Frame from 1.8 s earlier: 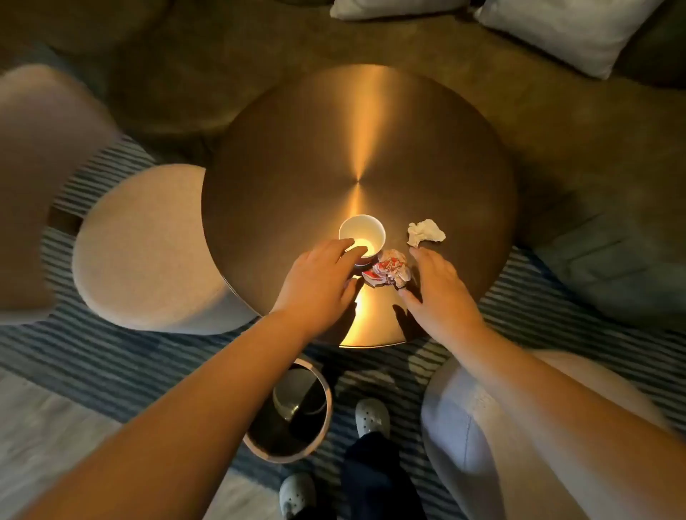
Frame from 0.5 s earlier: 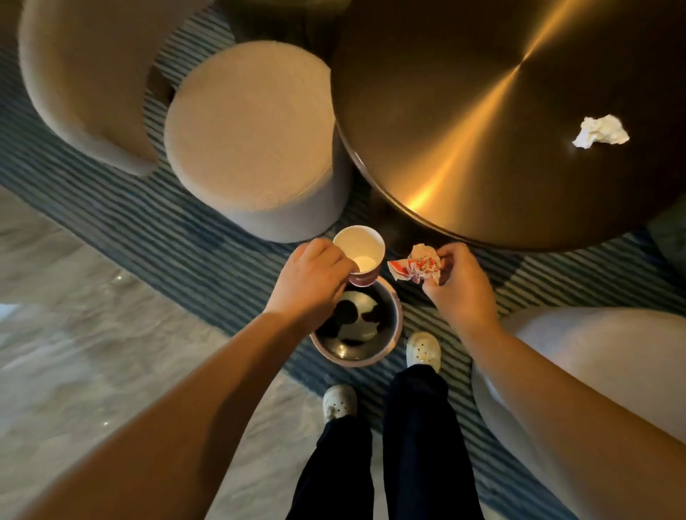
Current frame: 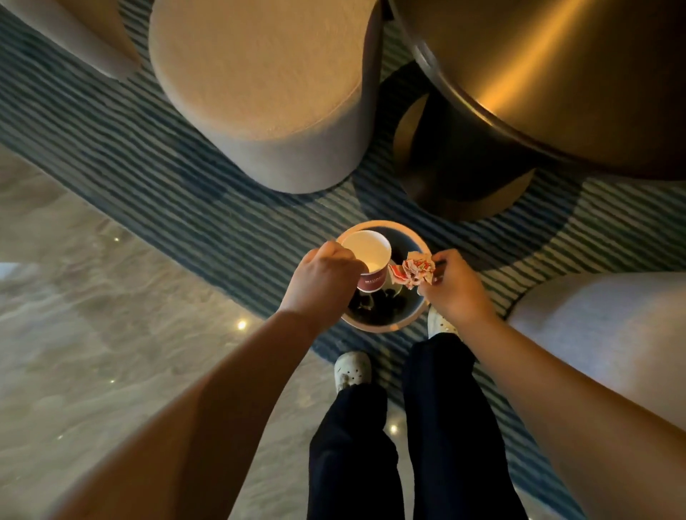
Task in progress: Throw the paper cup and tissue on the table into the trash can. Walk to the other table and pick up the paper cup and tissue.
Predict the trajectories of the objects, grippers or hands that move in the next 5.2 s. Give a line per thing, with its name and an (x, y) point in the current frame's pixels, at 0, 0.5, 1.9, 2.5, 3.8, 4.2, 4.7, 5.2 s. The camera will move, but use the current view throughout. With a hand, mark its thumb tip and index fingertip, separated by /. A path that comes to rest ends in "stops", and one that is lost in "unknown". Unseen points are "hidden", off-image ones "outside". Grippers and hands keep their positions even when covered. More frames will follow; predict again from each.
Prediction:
red paper cup: (367, 259) hidden hidden hidden (344, 326) hidden hidden hidden
crumpled red and white paper: (413, 270) (393, 277) (393, 277) (393, 277) (393, 277) hidden hidden hidden
left hand: (348, 287)/(359, 274) (374, 280)/(385, 261) (519, 137)/(524, 101) (497, 159)/(513, 107) (331, 248)/(306, 159) unknown
right hand: (418, 284)/(427, 263) (428, 285)/(436, 264) outside outside (416, 226)/(428, 165) unknown

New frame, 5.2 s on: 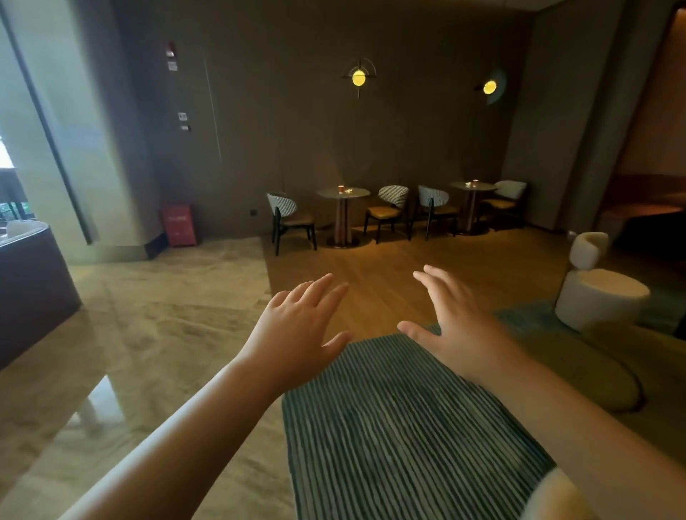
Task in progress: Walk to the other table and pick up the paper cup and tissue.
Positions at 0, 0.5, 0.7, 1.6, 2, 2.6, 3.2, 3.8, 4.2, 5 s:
left hand: (357, 332)/(350, 275) (322, 237)/(320, 212) (316, 220)/(313, 199) (329, 187)/(329, 175) (322, 176)/(320, 167) (342, 168)/(341, 161) (336, 168)/(335, 162) (325, 166)/(324, 161) (332, 168)/(332, 163) (337, 175)/(337, 173)
right hand: (397, 319)/(413, 265) (343, 232)/(351, 211) (330, 219)/(338, 202) (339, 183)/(346, 173) (330, 175)/(335, 166) (350, 169)/(355, 162) (344, 167)/(348, 162) (333, 167)/(336, 163) (340, 171)/(343, 167) (344, 175)/(347, 173)

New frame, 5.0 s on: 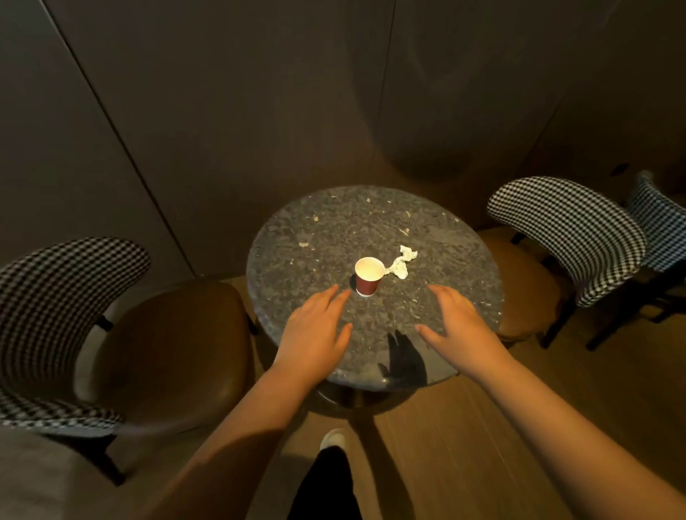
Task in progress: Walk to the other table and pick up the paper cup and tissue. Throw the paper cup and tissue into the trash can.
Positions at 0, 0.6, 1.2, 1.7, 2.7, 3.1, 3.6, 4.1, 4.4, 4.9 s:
red paper cup: (369, 276) (369, 276) (371, 273) (371, 270) (397, 258) (539, 265) hidden hidden hidden hidden
twisted white tissue: (401, 263) (401, 263) (401, 263) (403, 282) (429, 288) (611, 332) hidden hidden hidden hidden
left hand: (352, 318)/(347, 281) (360, 287)/(365, 269) (368, 292)/(370, 272) (362, 281)/(368, 268) (388, 259)/(390, 259) (525, 272)/(533, 266) unknown
right hand: (411, 322)/(426, 278) (398, 273)/(405, 247) (387, 290)/(388, 272) (392, 310)/(390, 296) (430, 283)/(434, 275) (617, 323)/(624, 307) unknown

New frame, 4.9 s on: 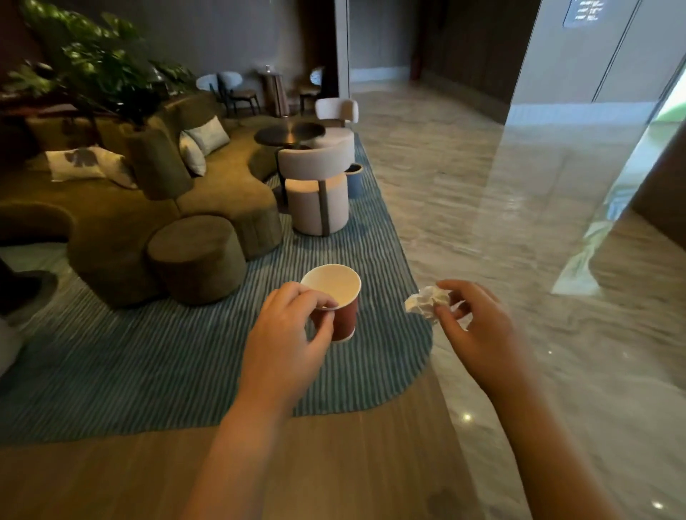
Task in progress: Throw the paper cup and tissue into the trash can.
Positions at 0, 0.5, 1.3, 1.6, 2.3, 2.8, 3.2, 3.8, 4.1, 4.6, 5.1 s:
red paper cup: (332, 300) (404, 191) (397, 118) (390, 96) (359, 89) (357, 93) (349, 117) (344, 150) (343, 155) hidden hidden
twisted white tissue: (428, 302) (450, 211) (427, 147) (417, 121) (377, 111) (371, 117) (364, 139) (357, 173) (354, 176) stops
left hand: (332, 317)/(335, 306) (402, 197)/(404, 191) (396, 121)/(396, 120) (389, 98)/(390, 98) (358, 91)/(359, 89) (357, 95)/(358, 93) (349, 118)/(349, 118) (345, 152)/(345, 151) (345, 156)/(344, 157) (344, 111)/(339, 109) (346, 69)/(337, 69)
right hand: (436, 307)/(431, 288) (459, 199)/(456, 190) (428, 129)/(427, 125) (419, 103)/(418, 99) (378, 90)/(376, 89) (372, 96)/(371, 95) (363, 117)/(362, 117) (354, 151)/(354, 152) (354, 152)/(353, 153) (345, 112)/(345, 109) (347, 72)/(342, 67)

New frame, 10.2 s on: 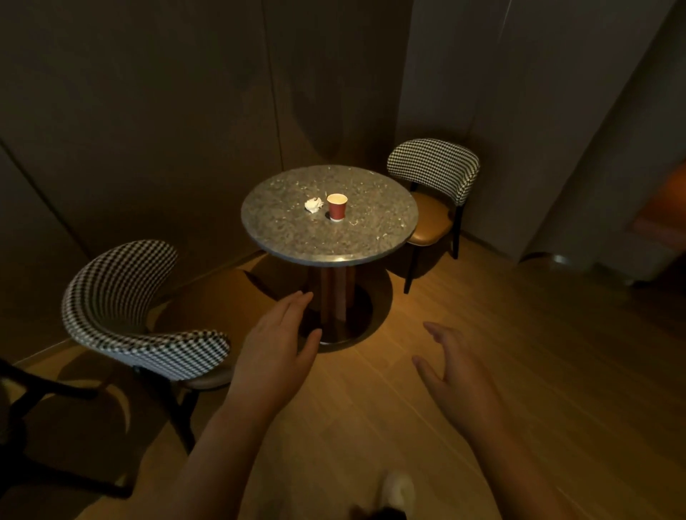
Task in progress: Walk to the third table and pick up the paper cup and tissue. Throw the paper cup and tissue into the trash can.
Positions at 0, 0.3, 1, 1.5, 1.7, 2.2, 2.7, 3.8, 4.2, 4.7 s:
red paper cup: (337, 207) (337, 207) (337, 207) (337, 204) (336, 206) (295, 205) (289, 200) (501, 222) outside hidden
crumpled white tissue: (313, 204) (313, 204) (313, 204) (313, 204) (313, 204) (313, 204) (317, 211) (548, 259) outside hidden
left hand: (317, 327)/(311, 287) (334, 235)/(325, 209) (337, 201)/(334, 186) (339, 207)/(340, 201) (333, 205)/(335, 203) (295, 202)/(295, 201) (290, 196)/(289, 196) (486, 222)/(492, 220) outside unknown
right hand: (412, 354)/(422, 317) (396, 248)/(401, 227) (360, 216)/(363, 208) (360, 228)/(361, 222) (360, 227)/(360, 222) (319, 205)/(314, 196) (318, 210)/(313, 209) (534, 254)/(552, 243) outside unknown

